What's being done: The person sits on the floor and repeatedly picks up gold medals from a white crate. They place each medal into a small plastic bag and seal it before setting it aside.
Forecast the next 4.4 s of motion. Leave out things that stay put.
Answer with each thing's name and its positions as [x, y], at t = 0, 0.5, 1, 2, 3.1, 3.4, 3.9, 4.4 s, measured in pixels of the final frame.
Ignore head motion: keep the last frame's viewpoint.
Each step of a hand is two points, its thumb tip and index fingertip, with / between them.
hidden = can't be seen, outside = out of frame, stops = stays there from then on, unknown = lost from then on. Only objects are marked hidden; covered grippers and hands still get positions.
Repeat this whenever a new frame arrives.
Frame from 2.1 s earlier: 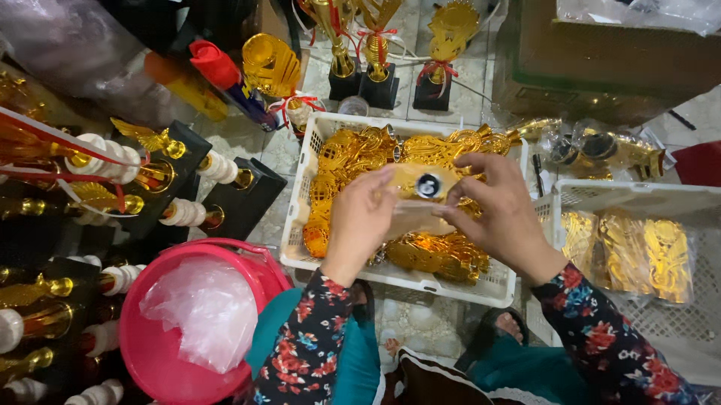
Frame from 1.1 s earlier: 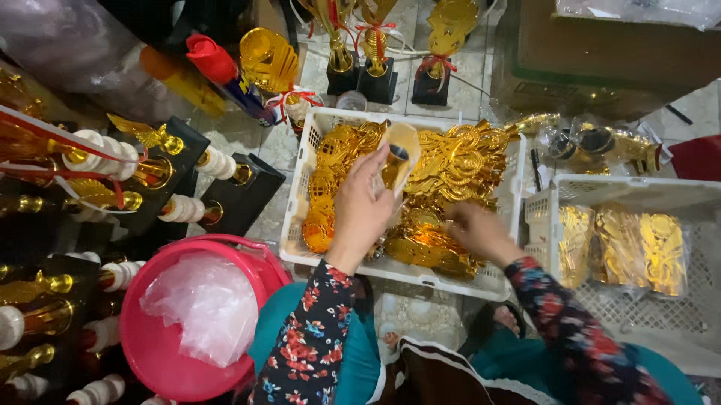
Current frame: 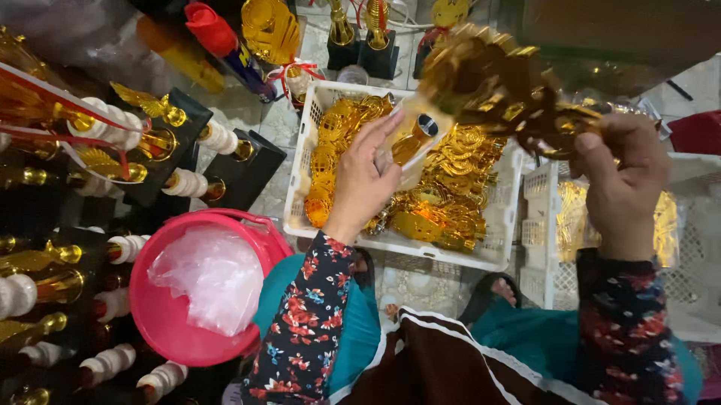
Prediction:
clear plastic bag: [415, 144] [430, 176] [440, 200] [443, 182] [450, 212] [464, 221] [473, 250] [493, 293]
gold trophy ornament: [412, 141] [425, 176] [440, 176] [473, 174] [489, 217] [498, 222] hidden hidden
gold trophy ornament: [507, 96] [471, 191] [483, 209] [448, 204] [480, 249] [505, 266] [490, 322] hidden
left hand: [395, 164]/[398, 115] [421, 190]/[432, 135] [431, 201]/[436, 147] [409, 184]/[419, 153] [421, 179]/[430, 177] [425, 183]/[435, 194] [449, 218]/[467, 244] [474, 266]/[489, 287]
right hand: [585, 136]/[594, 136] [501, 189]/[490, 175] [479, 176]/[479, 173] [448, 208]/[442, 197] [517, 213]/[517, 180] [522, 204]/[507, 201] [513, 221]/[493, 234] [512, 280]/[490, 270]

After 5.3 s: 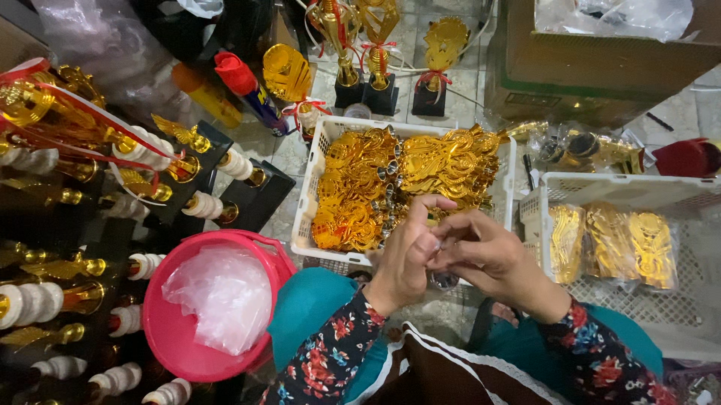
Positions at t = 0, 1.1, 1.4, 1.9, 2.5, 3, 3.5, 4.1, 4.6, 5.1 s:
clear plastic bag: [444, 270] [458, 260] [455, 260] [462, 247] [456, 233] [468, 242] [448, 238] [446, 249] [440, 248] [441, 254]
gold trophy ornament: [444, 277] [465, 260] [461, 260] [465, 248] [462, 235] [466, 243] [441, 238] [442, 252] stops
left hand: [437, 237]/[451, 208] [461, 247]/[451, 230] [461, 239]/[458, 236] [449, 225]/[455, 228] [438, 209]/[439, 217] [456, 218]/[459, 225] [439, 213]/[438, 216] [447, 231]/[446, 233] [434, 234]/[430, 208] [426, 237]/[437, 208]
right hand: [439, 261]/[434, 265] [448, 232]/[447, 219] [457, 236]/[457, 223] [459, 225]/[460, 228] [471, 223]/[474, 216] [470, 216]/[476, 221] [456, 234]/[454, 230] [453, 242]/[454, 232] [450, 241]/[441, 219] [458, 250]/[451, 243]

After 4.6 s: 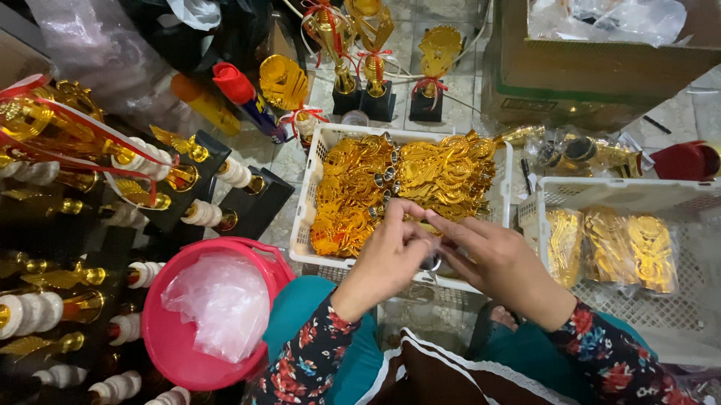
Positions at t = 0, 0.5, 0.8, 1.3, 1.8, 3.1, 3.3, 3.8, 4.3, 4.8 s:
clear plastic bag: [431, 256] [433, 262] [444, 271] [451, 288] [454, 297] [459, 306] [453, 300] [480, 262] [691, 236] [695, 283]
gold trophy ornament: [430, 260] [433, 264] [442, 276] [449, 293] [454, 301] [462, 311] [456, 296] [477, 262] [678, 238] [688, 285]
left hand: [425, 242]/[422, 217] [419, 245]/[428, 216] [434, 262]/[444, 251] [452, 279]/[454, 270] [460, 282]/[448, 274] [449, 313]/[446, 307] [443, 269]/[441, 273] [472, 249]/[473, 248] [402, 204]/[407, 201] [389, 197]/[392, 198]
right hand: [441, 249]/[432, 227] [450, 258]/[443, 251] [456, 280]/[451, 268] [474, 289]/[466, 277] [464, 283]/[474, 275] [482, 310]/[480, 302] [470, 274]/[464, 272] [477, 265]/[469, 242] outside [697, 317]/[712, 327]

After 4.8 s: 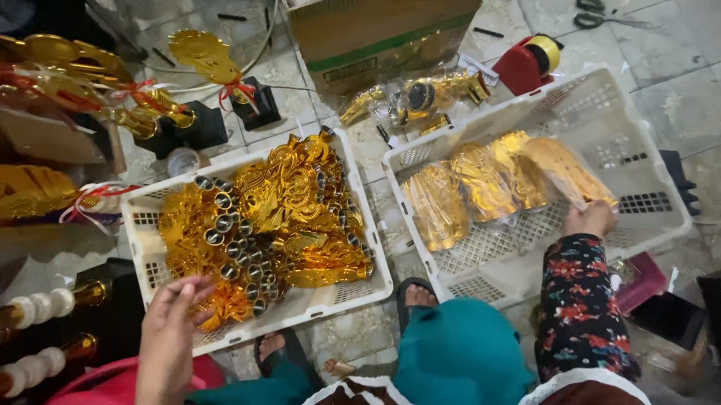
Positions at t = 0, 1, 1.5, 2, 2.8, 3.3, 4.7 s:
clear plastic bag: [567, 172] [523, 178] stops
gold trophy ornament: [566, 172] hidden hidden hidden [503, 216] stops
clear plastic bag: hidden hidden outside outside outside [180, 362] [59, 346]
left hand: [188, 286]/[199, 279] outside outside outside outside outside [56, 394]/[30, 354]
right hand: [577, 204]/[591, 207] [483, 208]/[482, 195] unknown

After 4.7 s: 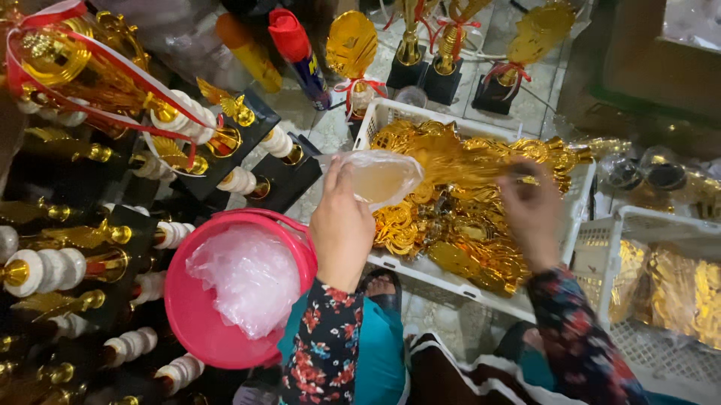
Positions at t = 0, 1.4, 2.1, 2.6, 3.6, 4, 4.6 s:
clear plastic bag: [377, 180] [443, 242] [465, 230] [447, 198] [412, 177] [457, 218] [493, 223]
gold trophy ornament: [456, 161] [445, 200] [474, 219] [453, 189] [417, 174] [458, 210] hidden
gold trophy ornament: hidden hidden hidden hidden [557, 139] [573, 192] [500, 185]
left hand: [355, 212]/[353, 171] [438, 208]/[432, 204] [460, 243]/[464, 206] [419, 210]/[433, 174] [390, 196]/[409, 151] [440, 204]/[444, 151] [477, 213]/[474, 200]
right hand: [499, 181]/[518, 160] [478, 250]/[487, 237] [478, 229]/[480, 221] [492, 188]/[496, 181] [629, 181]/[657, 155] [679, 234]/[715, 210] [565, 227]/[574, 214]

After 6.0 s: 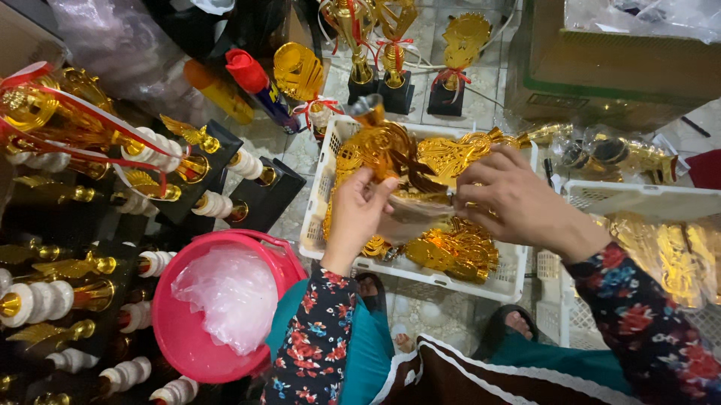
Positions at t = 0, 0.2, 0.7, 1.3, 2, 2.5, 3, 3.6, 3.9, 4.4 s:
clear plastic bag: [415, 216] [429, 225] [438, 230] [425, 233] [456, 219] [455, 245] [475, 248] [454, 264] [454, 258] [454, 242]
gold trophy ornament: hidden [450, 203] hidden hidden [487, 217] [485, 231] hidden hidden hidden hidden
gold trophy ornament: [389, 152] [411, 169] [438, 182] [429, 225] [456, 217] [456, 238] [472, 243] [463, 256] [462, 249] [456, 237]
left hand: [390, 181]/[387, 182] [403, 199]/[399, 194] [416, 217]/[411, 201] [397, 218]/[413, 191] [427, 214]/[427, 215] [421, 210]/[428, 226] [457, 228]/[458, 244] [455, 229]/[468, 249] [435, 212]/[444, 232] [439, 217]/[444, 233]
right hand: [458, 213]/[458, 207] [464, 203]/[464, 202] [450, 189]/[462, 152] [449, 239]/[447, 226] [496, 227]/[511, 213] [497, 223]/[487, 202] [500, 219]/[489, 213] [515, 211]/[503, 228] [509, 214]/[505, 229] [480, 256]/[460, 252]

